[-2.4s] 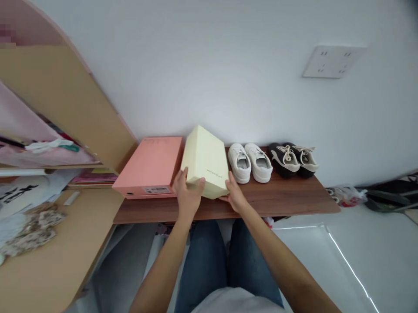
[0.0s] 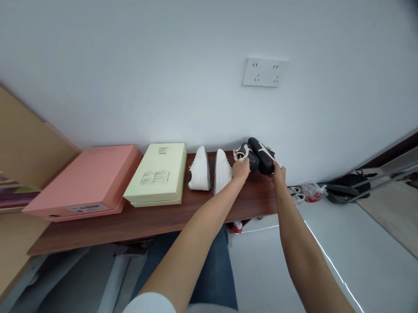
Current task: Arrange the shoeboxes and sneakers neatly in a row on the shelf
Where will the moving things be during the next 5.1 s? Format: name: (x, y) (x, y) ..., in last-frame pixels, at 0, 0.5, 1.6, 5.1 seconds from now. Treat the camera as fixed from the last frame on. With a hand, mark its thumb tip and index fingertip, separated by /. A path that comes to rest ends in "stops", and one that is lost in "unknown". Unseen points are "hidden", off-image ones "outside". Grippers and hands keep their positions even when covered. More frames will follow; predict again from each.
black sneaker with cream stripe: (247, 157) (245, 167) stops
black sneaker with cream stripe: (263, 156) (259, 165) stops
right hand: (274, 165)/(275, 166) (272, 177)/(278, 178) (61, 212)/(102, 187) (70, 185)/(94, 167)

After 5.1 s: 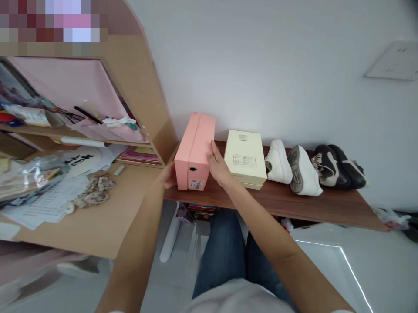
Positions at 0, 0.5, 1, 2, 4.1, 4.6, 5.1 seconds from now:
pink shoebox: (195, 151) (195, 151) (185, 148) (189, 154) stops
left hand: (180, 160)/(188, 164) (170, 163)/(174, 159) (159, 159)/(163, 147) (167, 161)/(169, 150) (224, 159)/(229, 160) (223, 160)/(227, 162) (225, 161)/(227, 165)
right hand: (207, 151)/(212, 140) (213, 150)/(212, 142) (200, 158)/(203, 154) (204, 168)/(206, 162) (257, 163)/(258, 160) (258, 163)/(255, 160) (266, 166)/(265, 160)

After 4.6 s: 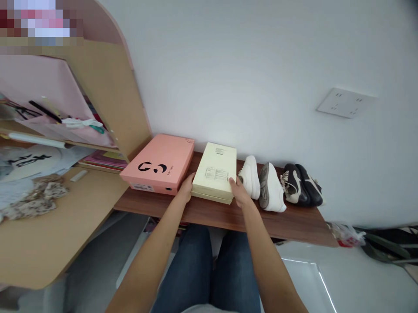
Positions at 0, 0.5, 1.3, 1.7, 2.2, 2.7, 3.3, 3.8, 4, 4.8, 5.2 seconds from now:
left hand: (195, 173)/(200, 175) (197, 174)/(199, 178) (203, 172)/(204, 161) (202, 172)/(202, 163) (200, 169)/(205, 165) (204, 183)/(206, 183) (201, 174)/(198, 168) (197, 173)/(192, 165) (197, 174)/(193, 166) unknown
right hand: (230, 178)/(229, 174) (235, 181)/(237, 175) (227, 176)/(229, 167) stops

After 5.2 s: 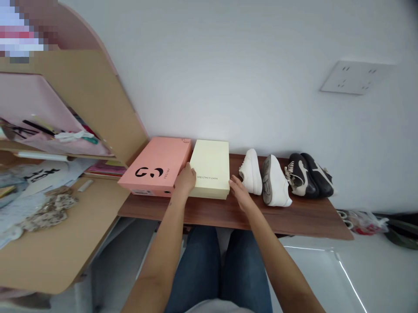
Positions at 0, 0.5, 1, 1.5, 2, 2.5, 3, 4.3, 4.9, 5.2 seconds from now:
white sneaker: (251, 172) (251, 172) (252, 171) (256, 170) (247, 167) (246, 168) (243, 169) stops
white sneaker: (276, 183) (276, 183) (277, 181) (279, 179) (275, 171) (267, 171) (264, 171) stops
left hand: (195, 170)/(191, 165) (239, 173)/(235, 160) (252, 184)/(243, 177) (262, 188)/(254, 183) (261, 186)/(255, 179) (258, 187)/(254, 179) (253, 187)/(250, 179) (289, 185)/(287, 183) (307, 197)/(299, 190) (305, 192)/(299, 190)
right hand: (230, 182)/(230, 175) (285, 180)/(280, 173) (283, 200)/(286, 190) (279, 199)/(282, 193) (276, 193)/(276, 182) (268, 191)/(267, 182) (264, 190)/(263, 181) (295, 178)/(293, 176) (321, 194)/(324, 192) (320, 193)/(323, 186)

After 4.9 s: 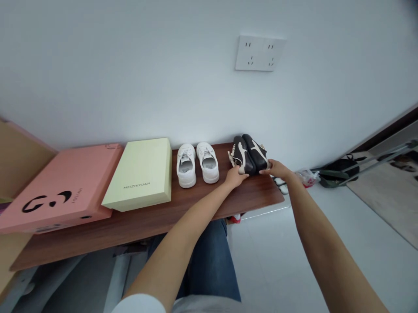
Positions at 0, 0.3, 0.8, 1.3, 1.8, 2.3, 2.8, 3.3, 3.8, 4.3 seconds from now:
black sneaker with cream stripe: (242, 156) (240, 155) (236, 151) (231, 154) (232, 154) (232, 153) (233, 156) stops
black sneaker with cream stripe: (257, 152) (259, 152) (253, 152) (248, 152) stops
left hand: (248, 177)/(243, 172) (245, 173)/(241, 172) (243, 171)/(241, 167) (241, 173)/(240, 168) (241, 172)/(241, 167) (242, 169)/(242, 163) (227, 181)/(230, 171) (139, 309)/(148, 293) (120, 201)/(112, 199) (142, 196)/(93, 183)
right hand: (259, 171)/(262, 168) (258, 170)/(261, 163) (260, 173)/(258, 163) (257, 172)/(253, 163) (256, 171)/(252, 163) (253, 168)/(251, 159) (242, 170)/(240, 162) (192, 300)/(189, 282) (155, 185)/(168, 172) (162, 210)/(163, 200)

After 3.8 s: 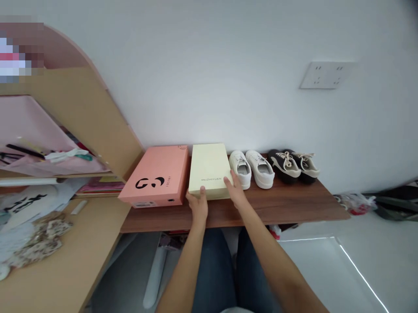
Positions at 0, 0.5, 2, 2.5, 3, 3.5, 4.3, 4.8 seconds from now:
white sneaker: (240, 170) (240, 170) (254, 165) (249, 167) stops
white sneaker: (260, 169) (260, 169) (273, 169) (268, 167) stops
black sneaker with cream stripe: (285, 165) (285, 165) (285, 165) (285, 165) (290, 160) (293, 165) (287, 168) (287, 168)
black sneaker with cream stripe: (304, 165) (304, 165) (304, 165) (304, 165) (316, 162) (309, 163) (301, 165) (301, 165)
left hand: (201, 189)/(189, 187) (227, 186)/(205, 169) (244, 173)/(249, 178) (254, 181)/(246, 174) (303, 169)/(300, 170) (307, 188)/(293, 171) (204, 184)/(201, 178) (134, 205)/(126, 204)
right hand: (228, 180)/(233, 171) (234, 202)/(230, 195) (285, 180)/(284, 186) (290, 176)/(290, 172) (322, 170)/(326, 171) (322, 174)/(328, 174) (226, 191)/(228, 178) (182, 196)/(187, 180)

